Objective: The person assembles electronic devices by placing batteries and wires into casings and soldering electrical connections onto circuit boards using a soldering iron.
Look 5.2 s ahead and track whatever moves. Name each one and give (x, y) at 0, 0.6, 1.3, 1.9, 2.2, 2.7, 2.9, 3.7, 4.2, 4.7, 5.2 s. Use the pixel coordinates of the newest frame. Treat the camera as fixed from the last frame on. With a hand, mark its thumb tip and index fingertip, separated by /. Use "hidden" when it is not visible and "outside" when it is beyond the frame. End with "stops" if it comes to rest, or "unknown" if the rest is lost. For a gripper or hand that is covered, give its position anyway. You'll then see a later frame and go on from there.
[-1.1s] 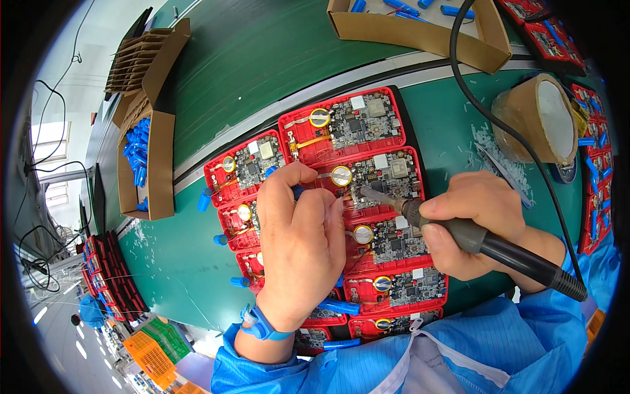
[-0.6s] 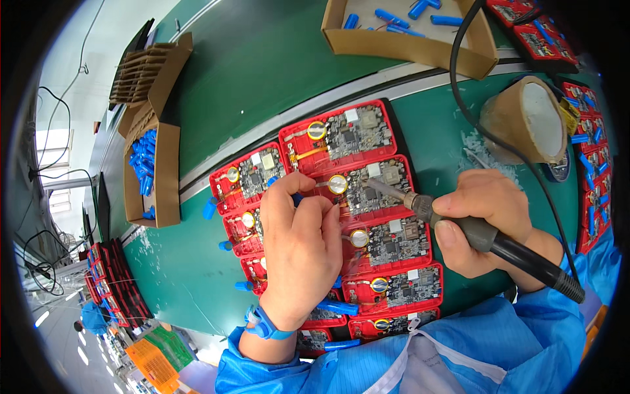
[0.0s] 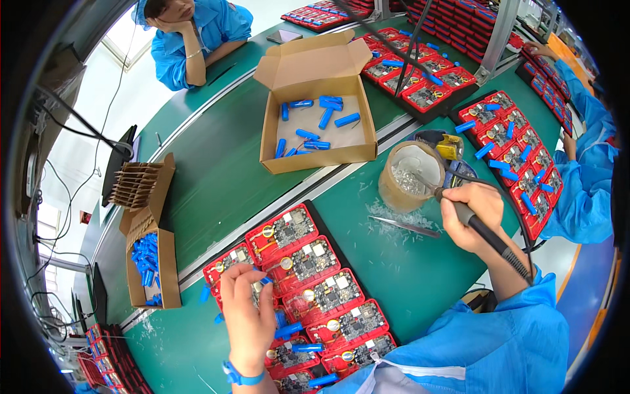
soldering iron: (474, 223) (468, 240) (399, 276) (347, 301) (346, 295) (342, 266) (332, 258) (328, 246) (328, 239) (323, 249) (339, 240)
blue cylindrical battery: (288, 330) (288, 328) (277, 330) (319, 333) (308, 338) (280, 329) (293, 319) (271, 305) (258, 295) (259, 296) (253, 303)
left hand: (266, 288)/(261, 279) (288, 335)/(279, 323) (287, 331)/(276, 318) (326, 333)/(288, 313) (314, 333)/(273, 320) (290, 331)/(258, 300) (301, 322)/(297, 296) (282, 287)/(291, 283) (283, 280)/(285, 276) (282, 278)/(283, 275) (277, 286)/(276, 287)
right hand: (443, 203)/(448, 196) (459, 236)/(462, 221) (373, 299)/(373, 286) (343, 328)/(327, 316) (328, 330)/(322, 304) (298, 298)/(303, 269) (290, 294)/(295, 256) (291, 271)/(295, 237) (292, 266)/(296, 235) (293, 269)/(295, 241) (302, 260)/(308, 234)

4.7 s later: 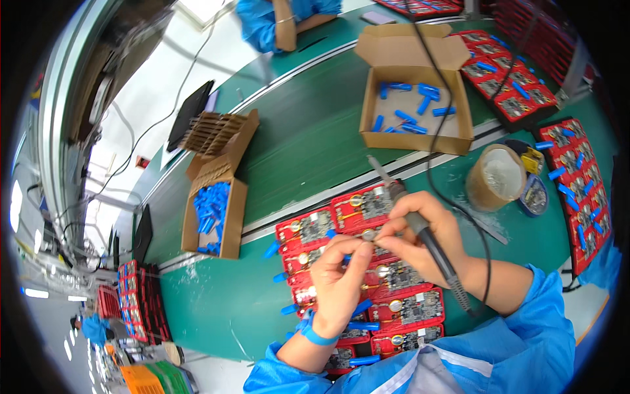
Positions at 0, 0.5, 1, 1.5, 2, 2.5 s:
soldering iron: (419, 228) (439, 221) (427, 232) (468, 237) (468, 227) (437, 198)
blue cylindrical battery: (346, 260) (341, 265) (356, 271) (333, 269) (314, 242) (333, 221)
left hand: (369, 247)/(370, 245) (363, 254)/(362, 255) (381, 265)/(377, 266) (365, 267)/(364, 269) (339, 239)/(335, 238) (354, 219)/(350, 218)
right hand: (385, 241)/(395, 214) (399, 233)/(413, 209) (390, 253)/(396, 229) (439, 247)/(442, 236) (448, 247)/(448, 229) (401, 200)/(404, 186)

